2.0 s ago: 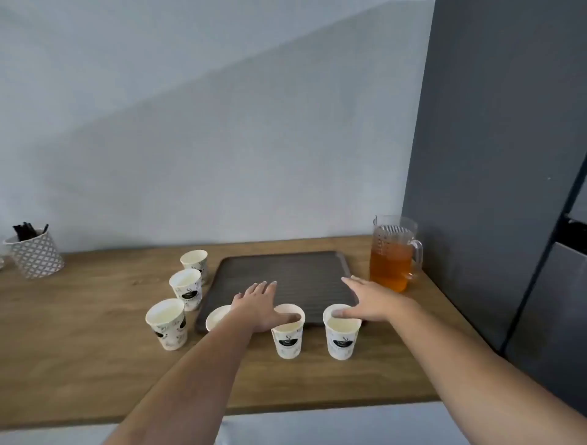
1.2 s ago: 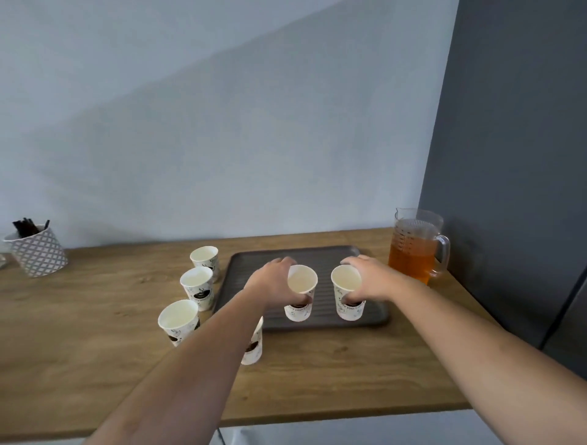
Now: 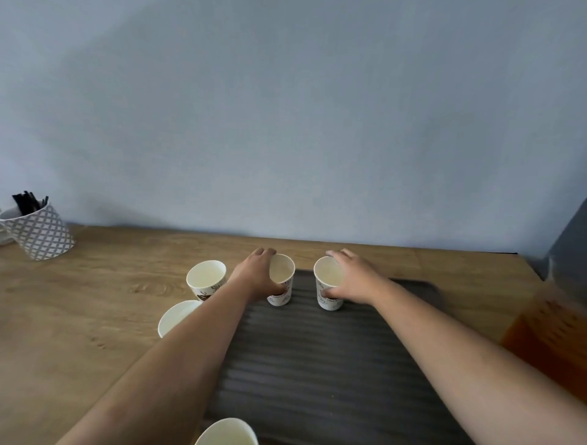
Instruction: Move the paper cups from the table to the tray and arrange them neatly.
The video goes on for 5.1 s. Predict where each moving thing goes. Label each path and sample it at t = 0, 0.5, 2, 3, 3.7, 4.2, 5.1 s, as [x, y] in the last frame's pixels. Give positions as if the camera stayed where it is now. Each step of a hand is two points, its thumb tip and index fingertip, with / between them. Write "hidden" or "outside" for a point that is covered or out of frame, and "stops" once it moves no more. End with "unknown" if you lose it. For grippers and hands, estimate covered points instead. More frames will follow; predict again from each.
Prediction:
white printed paper cup: [227, 435] [227, 435] [359, 360] [407, 304] [412, 299] stops
white printed paper cup: [130, 444] [130, 444] [227, 365] [272, 340] [268, 336] stops
white printed paper cup: [178, 319] [178, 319] [178, 319] [178, 319] [178, 319] [179, 331] [160, 280]
white printed paper cup: [207, 280] [207, 280] [207, 280] [207, 280] [207, 280] [211, 283] [238, 235]
left hand: [286, 285]/[274, 248] [273, 285]/[262, 234] [237, 375]/[229, 304] [280, 356]/[269, 297] [195, 338]/[171, 284] [187, 340]/[178, 301] [172, 288]/[163, 243]
right hand: [320, 293]/[326, 250] [307, 288]/[322, 236] [339, 379]/[343, 313] [385, 306]/[402, 265] [240, 287]/[248, 248] [201, 292]/[207, 252] [218, 247]/[233, 198]

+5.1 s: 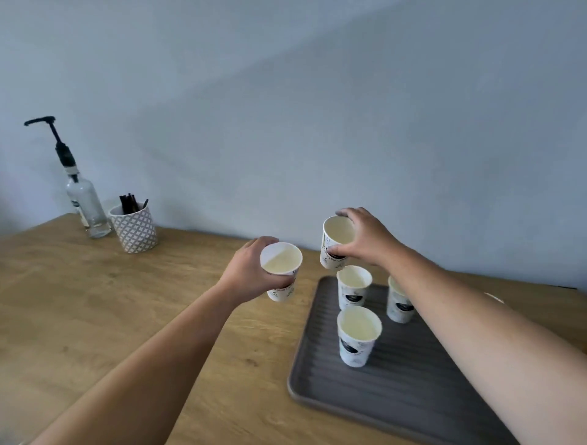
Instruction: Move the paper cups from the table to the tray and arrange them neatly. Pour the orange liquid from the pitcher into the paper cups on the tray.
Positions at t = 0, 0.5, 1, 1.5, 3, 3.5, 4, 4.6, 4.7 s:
white printed paper cup: [281, 272] [422, 315] [439, 364] [447, 359] stops
white printed paper cup: [337, 242] [485, 307] [494, 376] [501, 383] stops
left hand: [295, 279]/[280, 242] [437, 324]/[411, 271] [452, 375]/[426, 321] [471, 350]/[448, 283] outside [524, 321]/[493, 271] [502, 323]/[482, 290] stops
right hand: [326, 250]/[336, 211] [474, 313]/[482, 263] [487, 382]/[489, 329] [507, 338]/[515, 306] outside outside outside outside outside

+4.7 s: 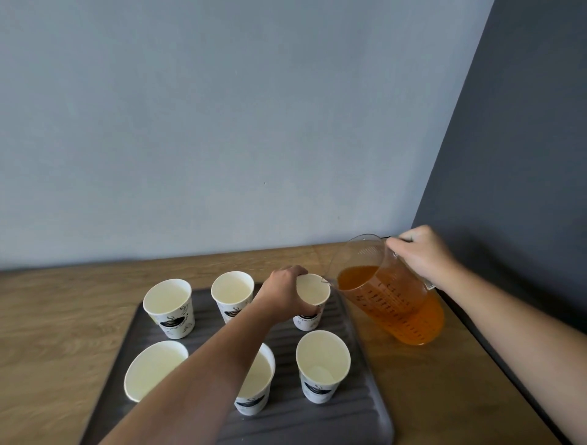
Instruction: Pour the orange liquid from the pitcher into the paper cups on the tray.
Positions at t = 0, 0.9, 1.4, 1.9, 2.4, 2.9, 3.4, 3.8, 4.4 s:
right hand: [387, 242]/[404, 258] [381, 241]/[404, 253] [381, 239]/[402, 249] [380, 239]/[404, 250] [379, 237]/[399, 249] [379, 236]/[400, 247] [378, 237]/[399, 247] [376, 236]/[397, 246] [387, 236]/[399, 253]

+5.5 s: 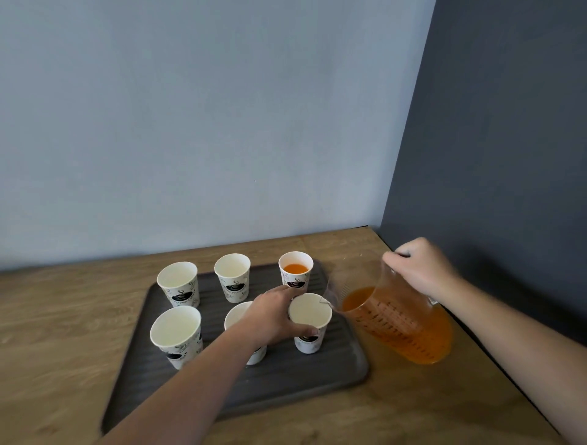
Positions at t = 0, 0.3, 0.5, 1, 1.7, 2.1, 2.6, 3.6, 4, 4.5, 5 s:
clear measuring pitcher: [390, 308] [392, 309] [393, 307] [395, 304] [400, 300] [399, 300] [398, 299] [388, 309] [361, 315] [335, 324] [333, 326]
left hand: [317, 329]/[306, 284] [316, 330]/[304, 286] [316, 329]/[303, 286] [318, 329]/[303, 285] [318, 330]/[303, 287] [318, 331]/[303, 287] [318, 329]/[303, 287] [304, 329]/[284, 275] [250, 343]/[234, 288] [254, 344]/[243, 298] [255, 344]/[246, 301]
right hand: [384, 254]/[402, 277] [377, 253]/[400, 273] [375, 254]/[399, 272] [375, 251]/[400, 266] [372, 247]/[400, 263] [373, 246]/[402, 258] [372, 245]/[399, 257] [387, 251]/[402, 271] [354, 247]/[372, 270] [313, 254]/[338, 271] [302, 255]/[328, 272]

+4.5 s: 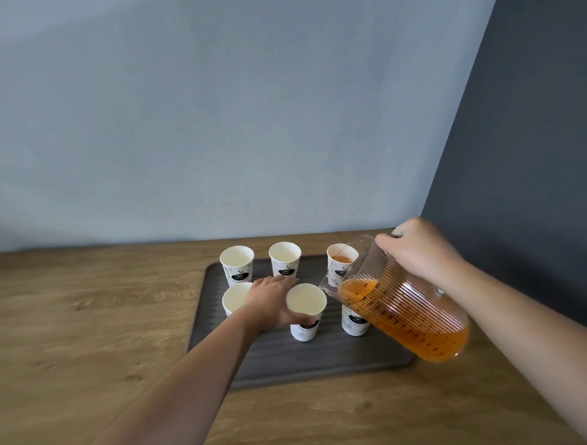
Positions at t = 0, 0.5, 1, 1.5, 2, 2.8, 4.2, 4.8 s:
clear measuring pitcher: [400, 299] [398, 301] [400, 300] [395, 293] [395, 293] [398, 292] [355, 198] [327, 209]
left hand: [314, 319]/[300, 279] [314, 319]/[301, 283] [314, 321]/[301, 283] [312, 318]/[299, 281] [315, 318]/[301, 281] [315, 319]/[300, 281] [294, 254]/[276, 226] [290, 260]/[277, 239]
right hand: [379, 238]/[405, 252] [367, 239]/[395, 253] [366, 239]/[394, 254] [359, 233]/[391, 248] [352, 229]/[387, 251] [353, 229]/[386, 251] [346, 155]/[366, 172] [316, 180]/[337, 190]

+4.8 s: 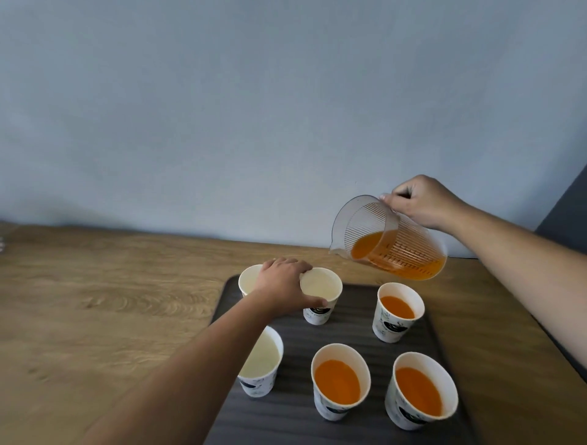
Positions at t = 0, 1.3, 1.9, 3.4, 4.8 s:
clear measuring pitcher: [388, 239] [389, 249] [394, 248] [374, 233] [321, 241]
left hand: [326, 299]/[312, 264] [329, 298]/[312, 264] [327, 298]/[311, 265] [304, 285]/[281, 244] [271, 296]/[255, 263]
right hand: [378, 195]/[407, 215] [365, 212]/[396, 225] [369, 211]/[399, 225] [371, 177]/[403, 194] [297, 207]/[325, 218]

